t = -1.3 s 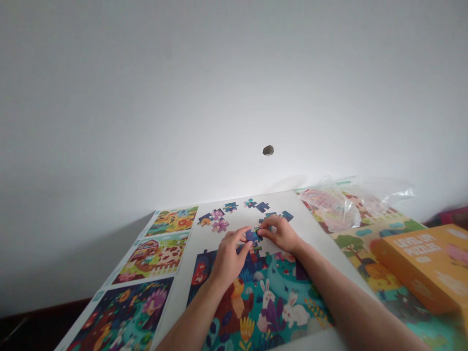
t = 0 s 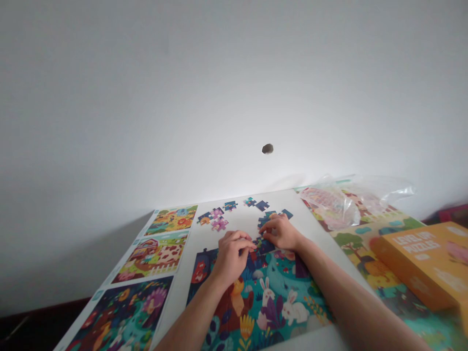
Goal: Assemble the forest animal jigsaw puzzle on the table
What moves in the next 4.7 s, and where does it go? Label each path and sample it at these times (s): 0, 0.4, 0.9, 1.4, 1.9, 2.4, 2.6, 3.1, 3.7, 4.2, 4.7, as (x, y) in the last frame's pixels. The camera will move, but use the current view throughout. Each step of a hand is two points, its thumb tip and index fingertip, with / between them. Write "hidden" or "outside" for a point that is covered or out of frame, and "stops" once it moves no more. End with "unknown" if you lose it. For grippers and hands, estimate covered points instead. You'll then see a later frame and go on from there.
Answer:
dark blue puzzle piece with small flowers: (260, 244) (263, 227) (261, 228) (253, 222) (246, 223) stops
left hand: (247, 245)/(257, 248) (243, 245)/(257, 240) (248, 245)/(258, 245) (249, 238)/(254, 229) (251, 239)/(253, 233) (249, 240)/(251, 232) (249, 240)/(251, 232) (251, 239)/(251, 232) (251, 239)/(251, 232) (249, 239)/(250, 232) (245, 235)/(247, 232)
right hand: (265, 235)/(260, 235) (268, 220)/(264, 217) (266, 220)/(264, 219) (264, 230)/(256, 224) (265, 227)/(264, 215) (262, 229)/(260, 219) (263, 229)/(259, 218) (264, 228)/(260, 221) (264, 227)/(260, 220) stops

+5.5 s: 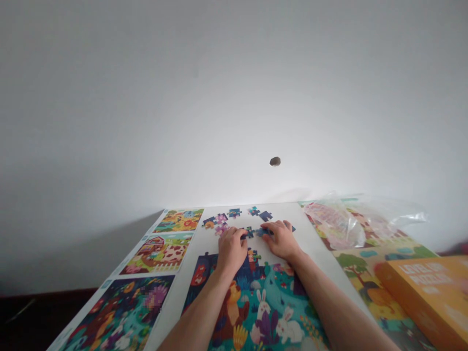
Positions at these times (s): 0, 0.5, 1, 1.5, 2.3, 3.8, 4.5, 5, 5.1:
blue and teal puzzle piece: (263, 232) (263, 232) (263, 232) (263, 232) (263, 231) (261, 239) (262, 248) (259, 251) (259, 251)
left hand: (243, 240)/(248, 234) (243, 240)/(248, 236) (243, 239)/(248, 237) (238, 242)/(246, 234) (241, 240)/(244, 231) (251, 242)/(253, 235) (255, 243)/(259, 240) stops
right hand: (267, 235)/(261, 227) (301, 214)/(294, 212) (299, 220)/(297, 216) (285, 229)/(293, 226) (269, 235)/(268, 227) (268, 241)/(261, 229) (265, 242)/(261, 234) (264, 250)/(260, 245) (263, 251)/(260, 246)

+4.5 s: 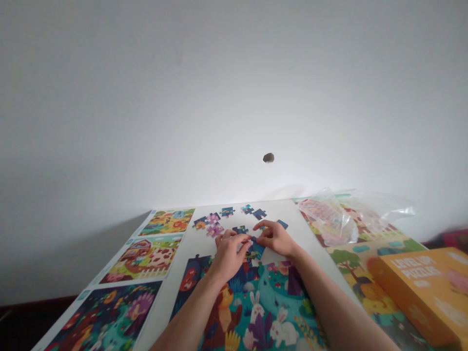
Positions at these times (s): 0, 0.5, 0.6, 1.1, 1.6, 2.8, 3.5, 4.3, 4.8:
dark blue puzzle piece with small flowers: (241, 230) (241, 230) (241, 230) (241, 230) (241, 230) (243, 235) (239, 234) (236, 229) (250, 231)
blue and teal puzzle piece: (256, 248) (253, 251) (253, 251) (253, 252) (261, 245) (264, 232) (263, 231) (254, 231) hidden
left hand: (248, 243)/(252, 240) (246, 242)/(251, 241) (246, 242)/(251, 241) (245, 243)/(251, 242) (230, 241)/(234, 227) (238, 242)/(238, 227) (235, 242)/(240, 226) (237, 235)/(237, 221) (247, 240)/(248, 223)
right hand: (258, 241)/(255, 234) (257, 250)/(254, 245) (257, 251)/(254, 246) (257, 253)/(254, 248) (259, 243)/(257, 244) (261, 235)/(259, 228) (260, 237)/(260, 223) (262, 227)/(258, 227) (255, 229)/(257, 234)

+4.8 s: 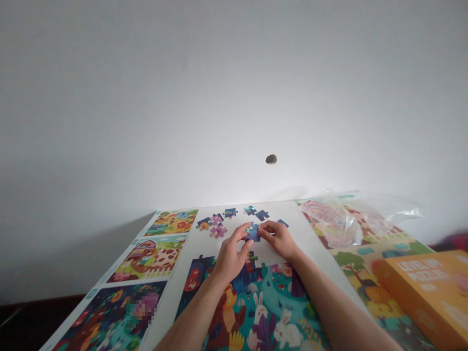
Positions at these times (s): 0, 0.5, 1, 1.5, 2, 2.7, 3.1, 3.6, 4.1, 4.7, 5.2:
dark blue puzzle piece with small flowers: (253, 232) (256, 233) (258, 236) (258, 236) (260, 246) (258, 256) (263, 246) (261, 241) (259, 243) (259, 253) (262, 252)
left hand: (250, 241)/(251, 224) (248, 239)/(249, 222) (248, 240)/(254, 231) (247, 240)/(252, 236) (247, 247)/(252, 246) (241, 250)/(253, 248) (243, 248)/(254, 246) (251, 245)/(253, 244) (250, 239)/(253, 238) (253, 246)/(257, 244) (253, 248)/(258, 245)
right hand: (258, 230)/(260, 235) (260, 227)/(259, 232) (262, 227)/(258, 231) (261, 228)/(258, 232) (258, 238)/(258, 241) (260, 249)/(261, 251) (262, 238)/(263, 242) (265, 226)/(262, 239) (259, 233)/(257, 233) (259, 246)/(260, 246) (261, 240)/(260, 243)

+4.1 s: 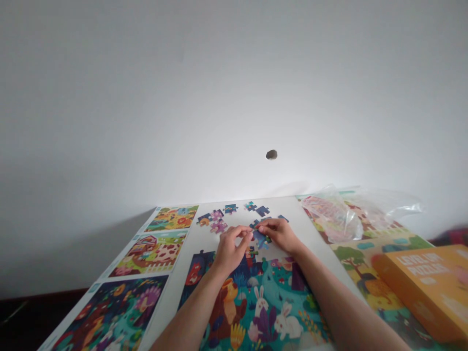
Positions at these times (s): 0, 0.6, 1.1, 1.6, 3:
dark blue puzzle piece with small flowers: (260, 239) (259, 248) (262, 248) (263, 239) (266, 229)
left hand: (251, 235)/(253, 234) (253, 242)/(257, 239) (253, 243)/(258, 241) (254, 244)/(258, 242) (245, 238)/(253, 236)
right hand: (260, 228)/(257, 229) (259, 241)/(261, 242) (261, 236)/(260, 239) (264, 228)/(263, 229) (293, 259)/(282, 249)

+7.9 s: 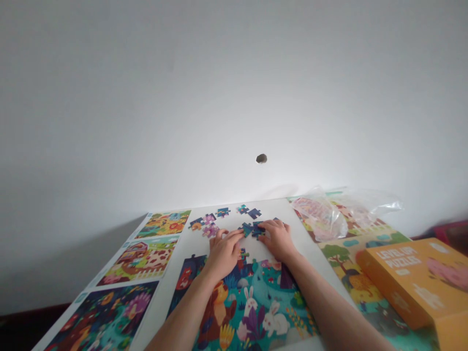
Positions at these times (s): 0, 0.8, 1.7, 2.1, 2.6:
dark blue puzzle piece with small flowers: (257, 230) (256, 231) (264, 231) stops
right hand: (261, 236)/(257, 227) (264, 236)/(255, 225) (259, 237)/(255, 231) (273, 228)/(267, 226) (256, 219)/(248, 207)

